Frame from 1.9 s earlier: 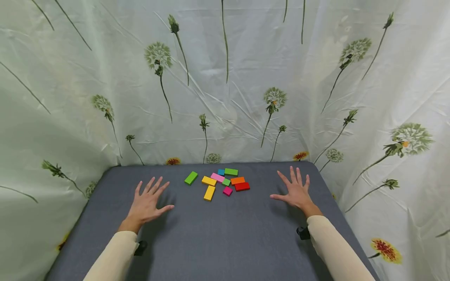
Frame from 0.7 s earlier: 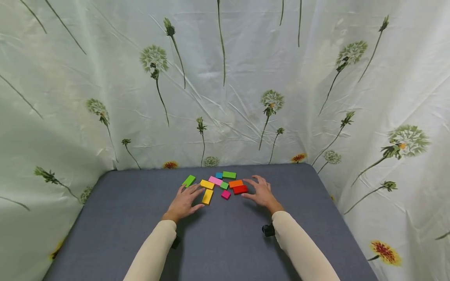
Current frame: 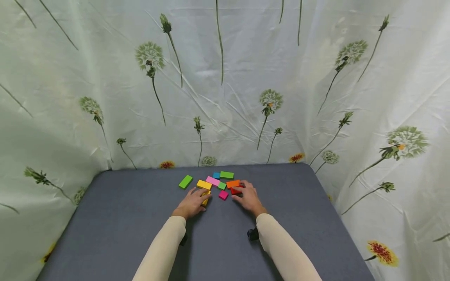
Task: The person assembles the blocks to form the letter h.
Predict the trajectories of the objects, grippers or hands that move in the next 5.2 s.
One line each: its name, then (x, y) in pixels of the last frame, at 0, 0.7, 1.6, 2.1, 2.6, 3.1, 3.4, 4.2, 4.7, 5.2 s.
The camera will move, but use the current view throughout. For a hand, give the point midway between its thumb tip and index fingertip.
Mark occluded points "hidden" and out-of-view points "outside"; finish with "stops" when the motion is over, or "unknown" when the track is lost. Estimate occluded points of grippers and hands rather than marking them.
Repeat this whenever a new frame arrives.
yellow rectangular block: (206, 200) (206, 199) (206, 198) (205, 199) (205, 201) (200, 207) (195, 213) (190, 242) stops
left hand: (206, 204) (207, 202) (207, 200) (207, 201) (206, 204) (201, 210) (196, 216) (191, 245) (192, 249) (192, 249)

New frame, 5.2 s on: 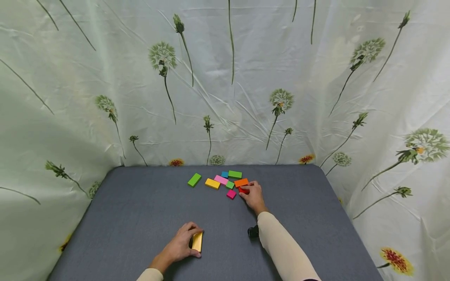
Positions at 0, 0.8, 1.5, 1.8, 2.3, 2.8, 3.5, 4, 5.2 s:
red rectangular block: (244, 190) (244, 190) (244, 190) (244, 190) (244, 190) (244, 189) (247, 189) (234, 192) (201, 214)
right hand: (239, 192) (239, 192) (239, 192) (239, 192) (238, 191) (239, 190) (243, 190) (231, 193) (197, 215)

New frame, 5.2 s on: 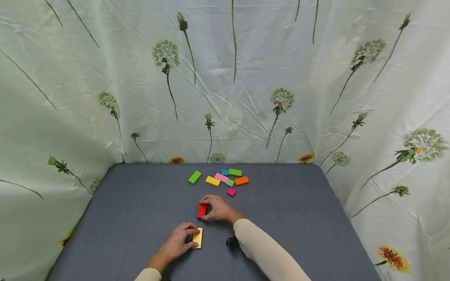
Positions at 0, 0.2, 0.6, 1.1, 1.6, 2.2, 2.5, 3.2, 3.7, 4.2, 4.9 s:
red rectangular block: (202, 211) (201, 213) (201, 216) stops
right hand: (198, 212) (197, 215) (196, 217) (195, 218) (194, 219) (194, 219) (195, 219) (194, 220) (198, 216) (211, 208) (237, 183)

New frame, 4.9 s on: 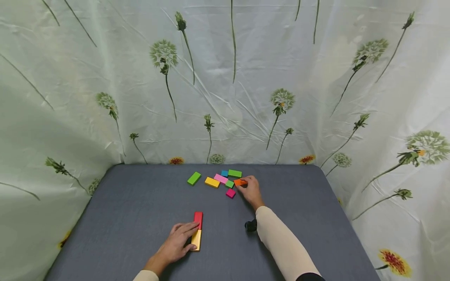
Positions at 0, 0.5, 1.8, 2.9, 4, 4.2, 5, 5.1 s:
orange rectangular block: (240, 182) (239, 182) (239, 185) (204, 199) (199, 204) stops
right hand: (236, 184) (236, 183) (235, 187) (201, 201) (195, 205) (195, 205) (205, 192) (206, 189)

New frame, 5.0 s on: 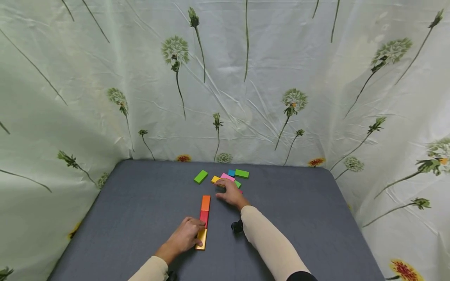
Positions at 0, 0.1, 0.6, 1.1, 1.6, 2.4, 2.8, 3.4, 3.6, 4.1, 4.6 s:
yellow rectangular block: (217, 180) (217, 180) (216, 182) (216, 187) (216, 188) (209, 186) (207, 187) stops
right hand: (212, 191) (213, 188) (216, 187) (211, 190) (212, 190) (206, 189) (205, 191) (205, 191) (204, 191) (204, 191) (204, 185)

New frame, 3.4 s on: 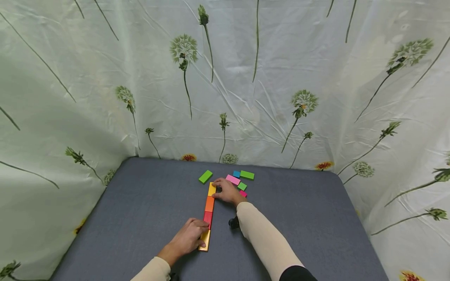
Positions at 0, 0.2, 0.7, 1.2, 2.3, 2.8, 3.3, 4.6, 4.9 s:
green rectangular block: (205, 176) (205, 176) (205, 176) (205, 176) (205, 178) (211, 180) (224, 192) (242, 237) (243, 238)
right hand: (209, 191) (209, 191) (209, 191) (209, 186) (200, 179) (207, 181) (220, 194) (239, 240) (239, 241)

